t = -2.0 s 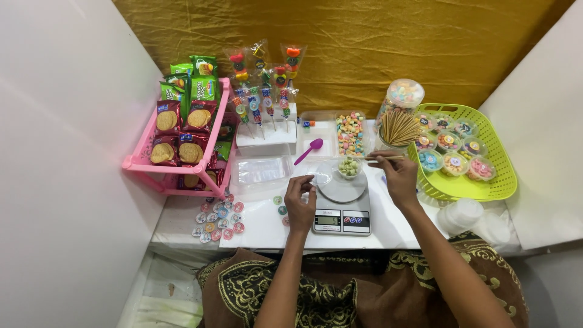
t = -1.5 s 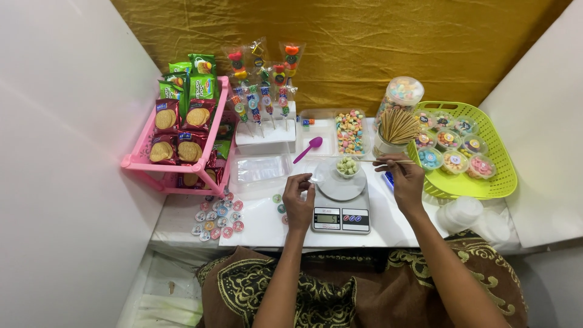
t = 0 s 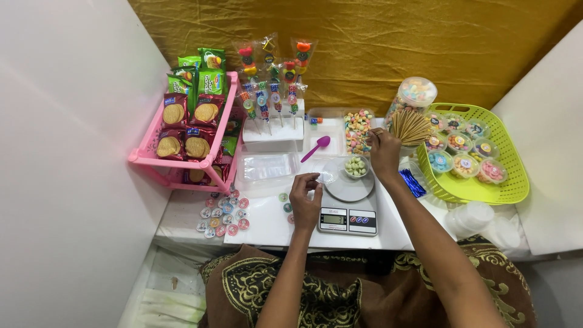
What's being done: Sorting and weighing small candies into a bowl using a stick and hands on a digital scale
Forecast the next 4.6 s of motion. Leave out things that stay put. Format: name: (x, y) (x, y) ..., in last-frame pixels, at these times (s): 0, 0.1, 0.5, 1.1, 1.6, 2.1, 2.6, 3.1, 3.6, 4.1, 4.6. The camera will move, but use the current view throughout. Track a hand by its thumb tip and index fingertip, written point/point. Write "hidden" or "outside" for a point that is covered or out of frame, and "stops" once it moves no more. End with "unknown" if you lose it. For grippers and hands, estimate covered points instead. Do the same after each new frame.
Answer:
pair of wooden skewers: (374, 136) (375, 136) (374, 138) (381, 160) (376, 150) (375, 158) (376, 162) (376, 163) (379, 163) (381, 164) (381, 168)
small clear lidded cup of green candies: (355, 167) (355, 166) (356, 167) (355, 168) (353, 169) (347, 176) (348, 178) stops
left hand: (320, 184)/(319, 174) (320, 184)/(319, 174) (320, 184)/(319, 174) (320, 185)/(319, 176) (318, 184)/(316, 177) (311, 184)/(309, 182) stops
right hand: (368, 131)/(367, 135) (367, 132)/(366, 135) (368, 133)/(365, 138) (381, 156)/(375, 159) (376, 143)/(369, 147) (374, 153)/(368, 156) (376, 158)/(369, 161) (377, 159)/(369, 162) (381, 162)/(373, 162) (388, 160)/(379, 162) (385, 166)/(376, 166)

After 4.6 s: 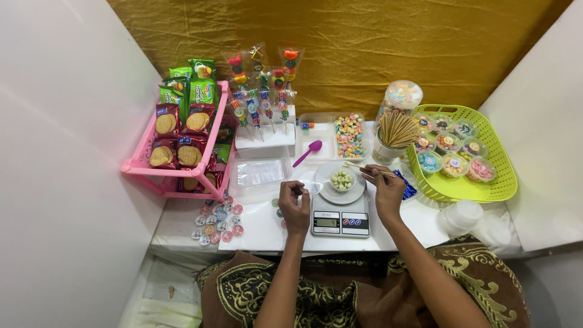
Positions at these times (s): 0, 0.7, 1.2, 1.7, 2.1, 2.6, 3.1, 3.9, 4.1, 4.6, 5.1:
pair of wooden skewers: (371, 169) (371, 172) (379, 155) (357, 128) stops
right hand: (375, 167)/(366, 168) (377, 166)/(370, 170) (378, 152)/(371, 154) (350, 126)/(346, 126) (347, 124)/(342, 123) (347, 130)/(342, 129) (352, 130)/(346, 130) stops

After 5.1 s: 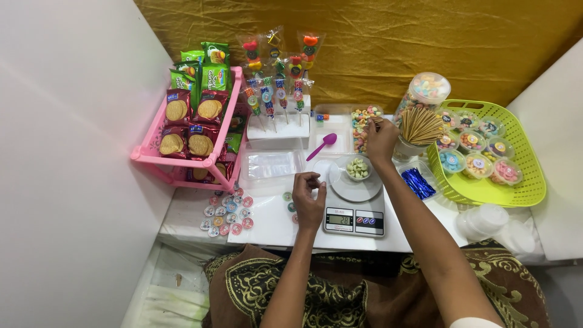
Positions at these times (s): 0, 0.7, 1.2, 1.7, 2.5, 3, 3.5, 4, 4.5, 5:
pair of wooden skewers: (375, 124) (374, 126) (394, 138) (388, 165) (392, 175) (398, 175) (392, 177) (389, 181) (402, 147) (381, 122)
right hand: (370, 122)/(368, 122) (368, 127)/(364, 125) (386, 137)/(380, 134) (389, 162)/(383, 164) (397, 172)/(392, 172) (407, 172)/(403, 173) (387, 173)/(383, 176) (379, 178)/(375, 179) (393, 144)/(391, 144) (374, 123)/(371, 124)

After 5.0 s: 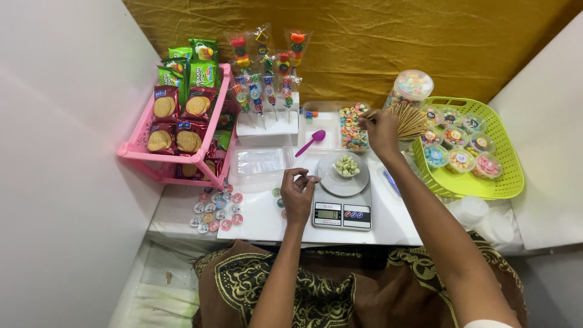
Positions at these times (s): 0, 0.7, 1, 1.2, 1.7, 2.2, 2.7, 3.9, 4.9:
pair of wooden skewers: (368, 118) (362, 116) (360, 117) (361, 118) (364, 121) (362, 119) (362, 117) (386, 166) (370, 118)
right hand: (361, 118)/(358, 119) (356, 118)/(353, 117) (355, 117)/(353, 117) (355, 117)/(354, 118) (358, 120)/(355, 122) (354, 118)/(353, 120) (354, 118)/(353, 122) (387, 159)/(382, 165) (362, 117)/(361, 118)

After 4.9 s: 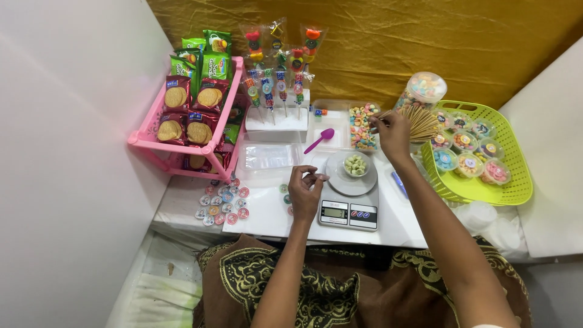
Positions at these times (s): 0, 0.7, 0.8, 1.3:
pair of wooden skewers: (380, 120) (371, 111) stops

